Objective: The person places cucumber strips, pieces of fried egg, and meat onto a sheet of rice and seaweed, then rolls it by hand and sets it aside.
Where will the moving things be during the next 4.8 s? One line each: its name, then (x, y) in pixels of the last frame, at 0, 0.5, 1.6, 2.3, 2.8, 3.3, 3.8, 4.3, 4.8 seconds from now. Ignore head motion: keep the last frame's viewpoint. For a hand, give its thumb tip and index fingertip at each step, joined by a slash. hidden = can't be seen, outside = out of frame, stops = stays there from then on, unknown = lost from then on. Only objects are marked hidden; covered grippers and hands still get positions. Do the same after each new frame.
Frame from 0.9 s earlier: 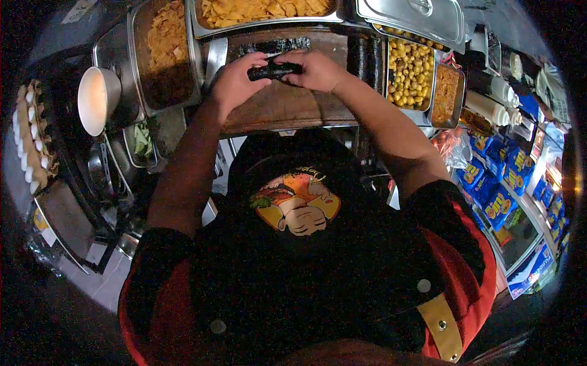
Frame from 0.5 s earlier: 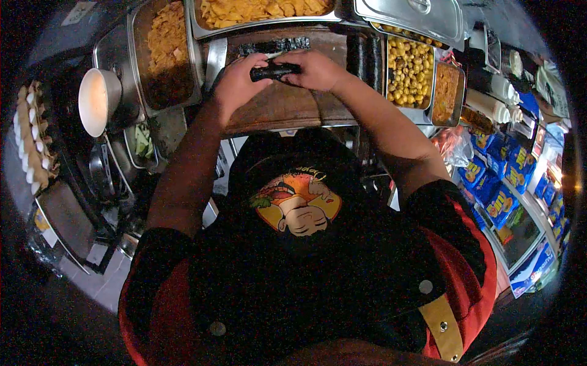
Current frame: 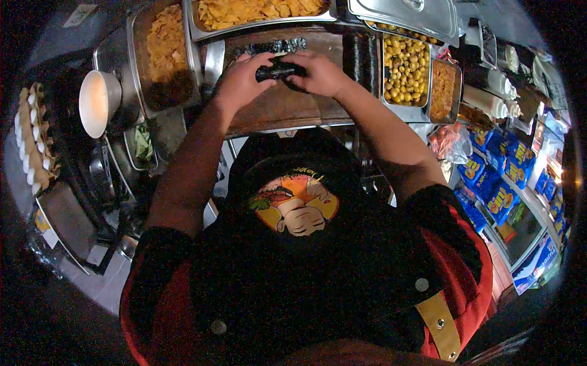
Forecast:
seaweed rice roll: (274, 70) (273, 70) (274, 73) (272, 69) (273, 60) (273, 56) stops
left hand: (272, 79)/(272, 52) (263, 79)/(257, 59) (272, 81)/(271, 62) (266, 77)/(262, 60) (260, 67)/(258, 53) (265, 66)/(267, 50) (267, 65)/(267, 45) (264, 53)/(258, 43) (266, 52)/(260, 45)
right hand: (291, 77)/(282, 58) (295, 77)/(289, 60) (288, 80)/(285, 65) (288, 75)/(283, 60) (286, 65)/(284, 50) (285, 57)/(283, 44) stops

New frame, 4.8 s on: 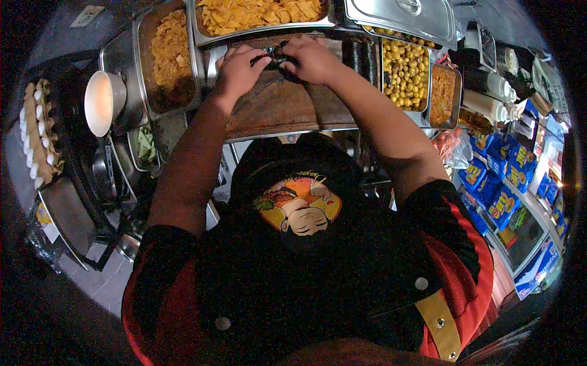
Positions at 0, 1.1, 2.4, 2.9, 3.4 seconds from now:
seaweed rice roll: (274, 59) (275, 56) (282, 85) (285, 87) (298, 110)
left hand: (267, 57)/(262, 50) (269, 61)/(267, 45) (267, 93)/(267, 74) (281, 91)/(285, 74) (300, 209)/(320, 194)
right hand: (286, 62)/(285, 50) (291, 59)/(280, 44) (348, 103)/(346, 85) (351, 165)/(355, 149) (359, 224)/(338, 205)

